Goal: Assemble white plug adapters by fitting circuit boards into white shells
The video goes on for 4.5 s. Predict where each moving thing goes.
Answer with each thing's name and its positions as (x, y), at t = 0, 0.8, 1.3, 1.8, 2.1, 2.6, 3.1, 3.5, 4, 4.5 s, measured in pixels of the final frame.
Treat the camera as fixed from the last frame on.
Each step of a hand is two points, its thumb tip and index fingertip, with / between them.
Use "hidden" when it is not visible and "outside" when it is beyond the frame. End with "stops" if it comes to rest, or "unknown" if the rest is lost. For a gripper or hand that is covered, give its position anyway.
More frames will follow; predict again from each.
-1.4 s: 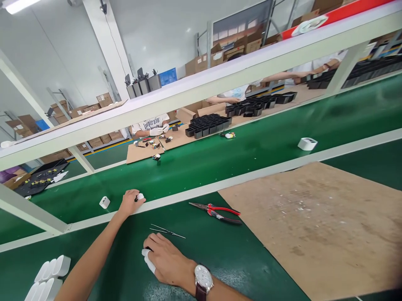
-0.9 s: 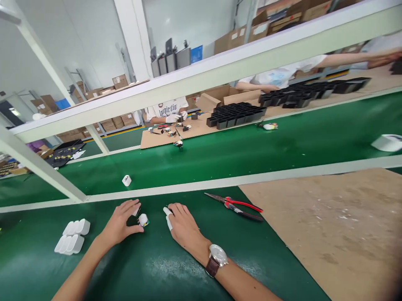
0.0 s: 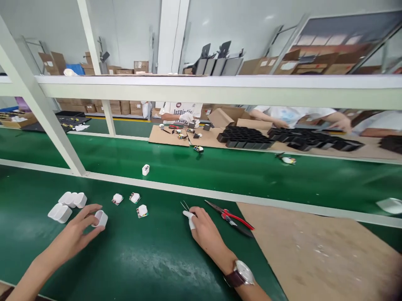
white plug shell: (100, 219) (140, 216) (142, 217) (143, 220) (144, 220) (144, 222) (147, 220) (148, 225) stops
circuit board with white cap: (142, 212) (154, 213) (154, 213) (149, 217) (149, 217) (150, 219) (147, 218) (148, 224) stops
metal tweezers: (187, 207) (202, 218) (202, 218) (202, 218) (202, 218) (202, 218) (202, 218) (202, 218) (202, 218) (200, 206)
left hand: (101, 226)/(97, 228) (143, 225)/(144, 206) (141, 225)/(144, 202) (144, 225)/(146, 202) (145, 226)/(147, 203) (146, 228)/(149, 204) (145, 229)/(147, 208) (145, 231)/(149, 208) (146, 231)/(150, 209) (144, 229)/(152, 228)
right hand: (197, 223)/(185, 216) (157, 220)/(153, 205) (162, 220)/(155, 207) (159, 227)/(151, 216) (159, 227)/(151, 220) (160, 228)/(152, 221) (151, 230)/(145, 220) (152, 231)/(146, 222) (152, 231)/(147, 223) (191, 210)/(187, 204)

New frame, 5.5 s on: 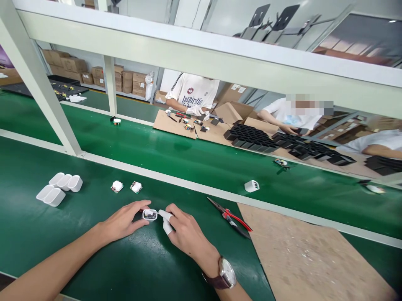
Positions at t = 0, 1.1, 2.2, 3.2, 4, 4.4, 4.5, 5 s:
white plug shell: (150, 215) (149, 218) (179, 209) (196, 173) stops
metal tweezers: (160, 213) (163, 208) (169, 201) (174, 201) (169, 206) (176, 197) (176, 197) (185, 206)
left hand: (146, 220)/(151, 202) (145, 220)/(150, 202) (143, 196)/(143, 194) (165, 194)/(163, 195) (162, 202)/(157, 203) (126, 166)/(123, 155) (112, 162)/(111, 154) (74, 187)/(76, 185)
right hand: (168, 217)/(165, 223) (173, 211)/(167, 211) (173, 206)/(169, 201) (179, 209)/(173, 198) (175, 212)/(170, 199) (184, 204)/(176, 197) (183, 203)/(176, 195) (132, 197)/(130, 186)

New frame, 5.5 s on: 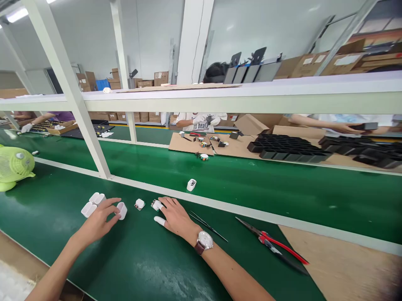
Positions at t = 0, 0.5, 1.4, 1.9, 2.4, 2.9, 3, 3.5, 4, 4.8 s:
white plug shell: (121, 211) (149, 222) (167, 223) (166, 225) (168, 228) (172, 232) (172, 231) (174, 232) (171, 229) (176, 226)
circuit board with white cap: (156, 205) (170, 218) (178, 224) (173, 230) (173, 231) (174, 235) (173, 234) (174, 235) (171, 234) (172, 231)
metal tweezers: (209, 227) (209, 227) (209, 227) (209, 227) (209, 227) (209, 227) (209, 227) (209, 227) (209, 227) (196, 217)
left hand: (119, 214)/(118, 216) (147, 225)/(150, 222) (165, 233)/(167, 209) (165, 236)/(169, 211) (167, 239)/(172, 214) (167, 246)/(173, 219) (166, 244)/(173, 217) (168, 242)/(173, 217) (167, 240)/(172, 223) (167, 239)/(169, 224)
right hand: (156, 215)/(157, 206) (174, 221)/(168, 210) (184, 234)/(180, 220) (184, 241)/(175, 233) (181, 243)/(172, 236) (172, 245)/(169, 233) (173, 244)/(170, 233) (176, 244)/(167, 234) (187, 230)/(184, 216) (200, 224)/(194, 215)

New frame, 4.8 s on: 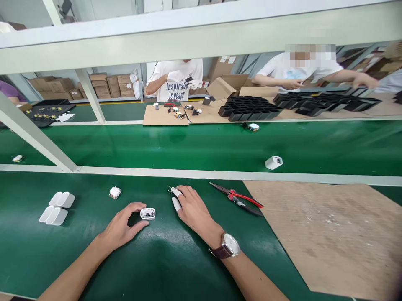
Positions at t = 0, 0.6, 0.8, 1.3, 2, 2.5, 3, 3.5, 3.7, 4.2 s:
white plug shell: (148, 214) (142, 208) (134, 198) (111, 158) (206, 160) stops
white plug shell: (67, 200) (67, 200) (67, 200) (67, 200) (66, 199) (113, 207) (131, 206) (134, 210) (135, 212) (136, 213)
circuit board with white cap: (114, 192) (114, 192) (114, 192) (114, 192) (114, 192) (145, 203) (148, 205) (140, 211) stops
metal tweezers: (173, 192) (185, 197) stops
left hand: (145, 222)/(145, 208) (138, 205)/(141, 205) (133, 195)/(135, 196) (113, 159)/(110, 154) (73, 196)/(69, 202) (120, 208)/(118, 212) (135, 218)/(130, 192) (138, 215)/(135, 192) (138, 216)/(136, 193) (139, 217)/(138, 194)
right hand: (176, 197)/(171, 190) (161, 215)/(153, 210) (163, 215)/(156, 215) (164, 213)/(159, 216) (130, 207)/(125, 197) (142, 208)/(145, 206) (155, 211)/(149, 203) (149, 215)/(139, 207) (152, 216)/(141, 209) (159, 218)/(145, 215)

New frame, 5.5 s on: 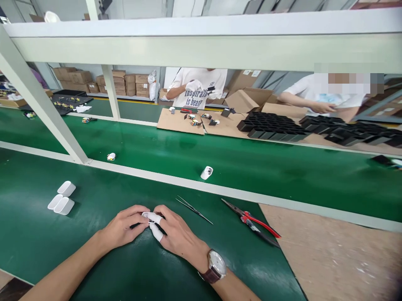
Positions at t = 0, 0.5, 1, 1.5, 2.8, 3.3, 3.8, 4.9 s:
white plug shell: (147, 217) (161, 220) (178, 181) (246, 180) stops
white plug shell: (65, 206) (65, 206) (65, 206) (65, 206) hidden hidden hidden (146, 205)
circuit board with white cap: (111, 156) (111, 156) (111, 156) (141, 159) hidden hidden (175, 210) (157, 212)
left hand: (146, 223)/(151, 222) (148, 220)/(151, 219) (150, 171)/(145, 169) (141, 160)/(138, 151) unknown
right hand: (154, 222)/(149, 219) (164, 208)/(157, 200) (163, 212)/(155, 206) (164, 212)/(154, 206) (151, 216)/(160, 212) unknown

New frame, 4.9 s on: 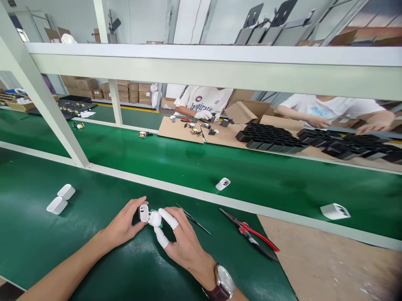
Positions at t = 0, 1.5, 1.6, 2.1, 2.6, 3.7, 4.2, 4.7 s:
white plug shell: (144, 212) (148, 222) (147, 222) (150, 223) (150, 223) (150, 217) (151, 219) (152, 222)
metal tweezers: (194, 220) (194, 220) (194, 220) (194, 220) (194, 220) (163, 218) (162, 219) (163, 222)
left hand: (144, 219)/(146, 198) (148, 231)/(152, 209) (148, 230)/(152, 207) (146, 231)/(152, 205) (146, 230)/(153, 205) (148, 224)/(151, 212) (149, 227)/(151, 208) (150, 229)/(152, 210)
right hand: (162, 224)/(158, 210) (154, 233)/(151, 229) (153, 233)/(150, 227) (154, 230)/(145, 222) (155, 229)/(148, 221) (176, 226)/(173, 233) (175, 227)/(171, 233) (174, 230)/(171, 236)

